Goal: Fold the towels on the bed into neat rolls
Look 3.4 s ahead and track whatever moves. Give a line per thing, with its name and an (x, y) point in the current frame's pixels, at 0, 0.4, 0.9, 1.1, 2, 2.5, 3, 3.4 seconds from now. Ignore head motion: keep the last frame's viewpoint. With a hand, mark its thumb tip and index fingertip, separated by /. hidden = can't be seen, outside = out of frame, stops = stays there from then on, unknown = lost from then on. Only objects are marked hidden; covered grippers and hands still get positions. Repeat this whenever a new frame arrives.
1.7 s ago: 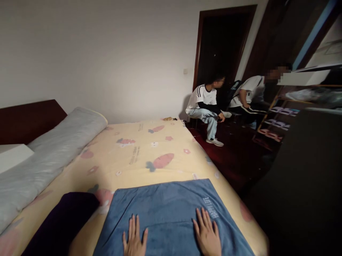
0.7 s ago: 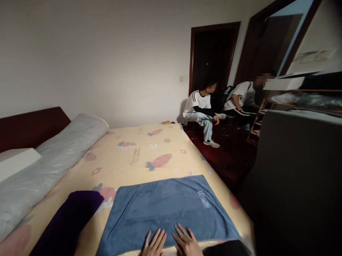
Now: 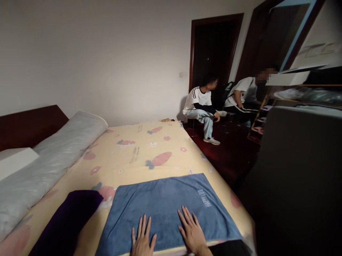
blue towel with white lettering: (167, 210) (168, 207) (166, 198) (167, 199) stops
left hand: (152, 234)/(150, 219) (153, 211)/(154, 199) (160, 190)/(158, 181) (160, 188)/(158, 180) (141, 193)/(139, 185) (134, 193)/(130, 187) (127, 195)/(123, 190) (126, 203)/(124, 196)
right hand: (178, 226)/(178, 211) (176, 206)/(175, 195) (165, 189)/(167, 181) (165, 188)/(166, 180) (186, 186)/(187, 179) (192, 185)/(194, 178) (197, 184)/(198, 177) (194, 192)/(195, 184)

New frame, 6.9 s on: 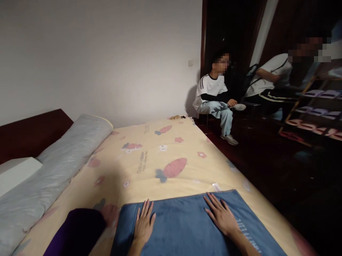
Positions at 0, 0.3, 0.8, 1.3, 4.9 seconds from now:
left hand: (154, 214)/(154, 202) (176, 217)/(177, 203) (148, 211)/(148, 200) (136, 220)/(135, 208) (169, 192)/(169, 194)
right hand: (204, 210)/(202, 197) (184, 220)/(180, 205) (208, 205)/(206, 192) (221, 208)/(220, 194) (176, 214)/(171, 209)

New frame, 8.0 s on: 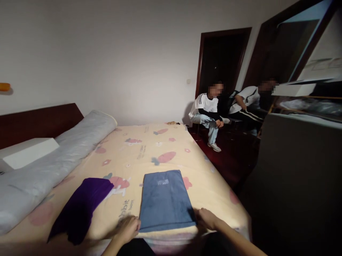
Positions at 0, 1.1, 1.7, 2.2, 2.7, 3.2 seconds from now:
blue towel with white lettering: (165, 200) (166, 203) (166, 201) (165, 197) (164, 192) (165, 192)
right hand: (202, 223)/(198, 224) (171, 219)/(169, 206) (170, 212)/(164, 201) (171, 200)/(169, 191) (168, 182)/(167, 176) (169, 180)/(168, 173)

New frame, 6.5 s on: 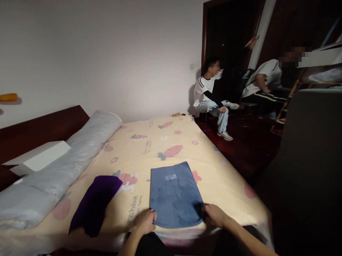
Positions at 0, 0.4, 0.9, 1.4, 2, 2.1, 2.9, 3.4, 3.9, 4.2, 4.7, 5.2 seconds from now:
left hand: (151, 226)/(156, 222) (149, 217)/(151, 219) (149, 215)/(152, 211) (161, 216)/(158, 211) (159, 215)/(157, 211) (159, 215)/(157, 212) (196, 229)/(194, 208) (154, 223)/(157, 207) (155, 217)/(159, 209) (151, 220)/(157, 213) (148, 219)/(151, 217) (161, 215)/(165, 212)
right hand: (208, 218)/(203, 216) (208, 211)/(204, 211) (207, 209)/(199, 203) (198, 218)/(193, 211) (180, 229)/(174, 215) (190, 224)/(184, 212) (198, 222)/(194, 208) (201, 220)/(195, 208) (202, 210)/(196, 209) (203, 211)/(199, 212) (205, 210)/(203, 207) (196, 216)/(189, 207)

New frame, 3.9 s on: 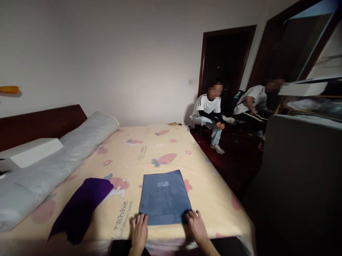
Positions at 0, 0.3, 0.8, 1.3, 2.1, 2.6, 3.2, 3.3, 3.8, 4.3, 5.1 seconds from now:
left hand: (143, 225)/(148, 217) (139, 227)/(145, 221) (136, 227)/(139, 225) (150, 223)/(154, 220) (157, 221)/(160, 220) (144, 222)/(146, 219) (154, 216)/(157, 212) (150, 216)/(153, 212) (147, 216)/(149, 213) (159, 215)/(163, 213) (149, 231)/(154, 220)
right hand: (191, 219)/(185, 218) (191, 220)/(188, 221) (194, 219)/(192, 217) (185, 225)/(178, 216) (177, 221)/(173, 219) (187, 221)/(182, 214) (177, 214)/(174, 210) (182, 213)/(180, 209) (176, 213)/(173, 212) (168, 215)/(163, 213) (190, 229)/(180, 216)

